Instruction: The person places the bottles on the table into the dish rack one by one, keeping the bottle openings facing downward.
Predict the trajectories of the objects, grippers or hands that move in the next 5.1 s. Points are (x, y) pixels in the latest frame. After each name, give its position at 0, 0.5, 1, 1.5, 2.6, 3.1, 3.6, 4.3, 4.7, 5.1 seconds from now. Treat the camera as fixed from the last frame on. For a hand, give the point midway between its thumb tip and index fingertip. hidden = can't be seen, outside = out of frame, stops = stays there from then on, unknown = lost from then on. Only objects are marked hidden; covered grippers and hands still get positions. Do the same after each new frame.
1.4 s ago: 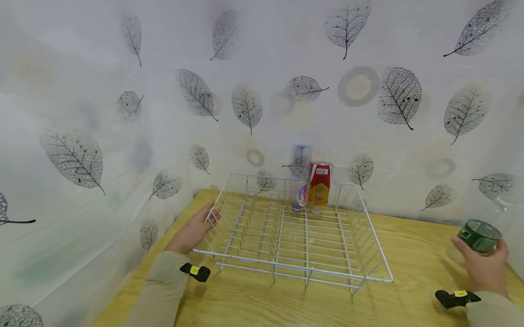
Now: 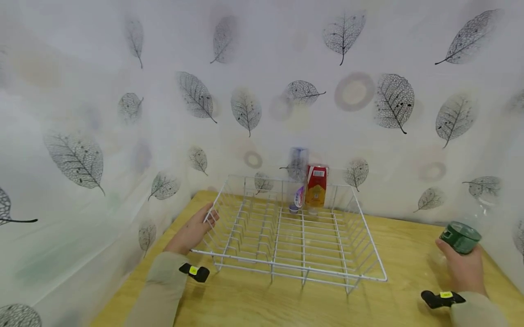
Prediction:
clear plastic bottle with green label: (460, 237) (447, 226) (421, 210) (393, 202) (329, 222) (315, 227) (307, 226) (307, 211) (310, 213) (310, 214)
left hand: (212, 210) (211, 210) (212, 206) (220, 194) (299, 218) (310, 229) (303, 229) (301, 216) (306, 219) (306, 221)
right hand: (451, 238) (438, 226) (419, 215) (392, 207) (333, 225) (319, 229) (318, 225) (338, 189) (324, 189) (320, 190)

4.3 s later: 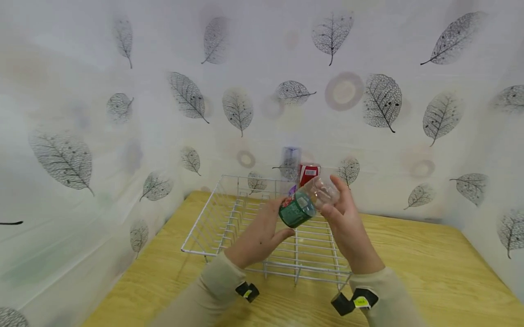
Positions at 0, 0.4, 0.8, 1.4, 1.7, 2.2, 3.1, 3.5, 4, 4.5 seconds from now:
clear plastic bottle with green label: (298, 209) (301, 211) (301, 212) (313, 210) (325, 205) (343, 195) (337, 184) (332, 183) (330, 182) hidden
left hand: (293, 215) (297, 217) (297, 219) (279, 215) (257, 212) (217, 206) (202, 214) stops
right hand: (328, 187) (314, 187) (310, 188) (323, 183) (336, 179) (351, 172) (346, 163) (339, 162) (334, 163) unknown

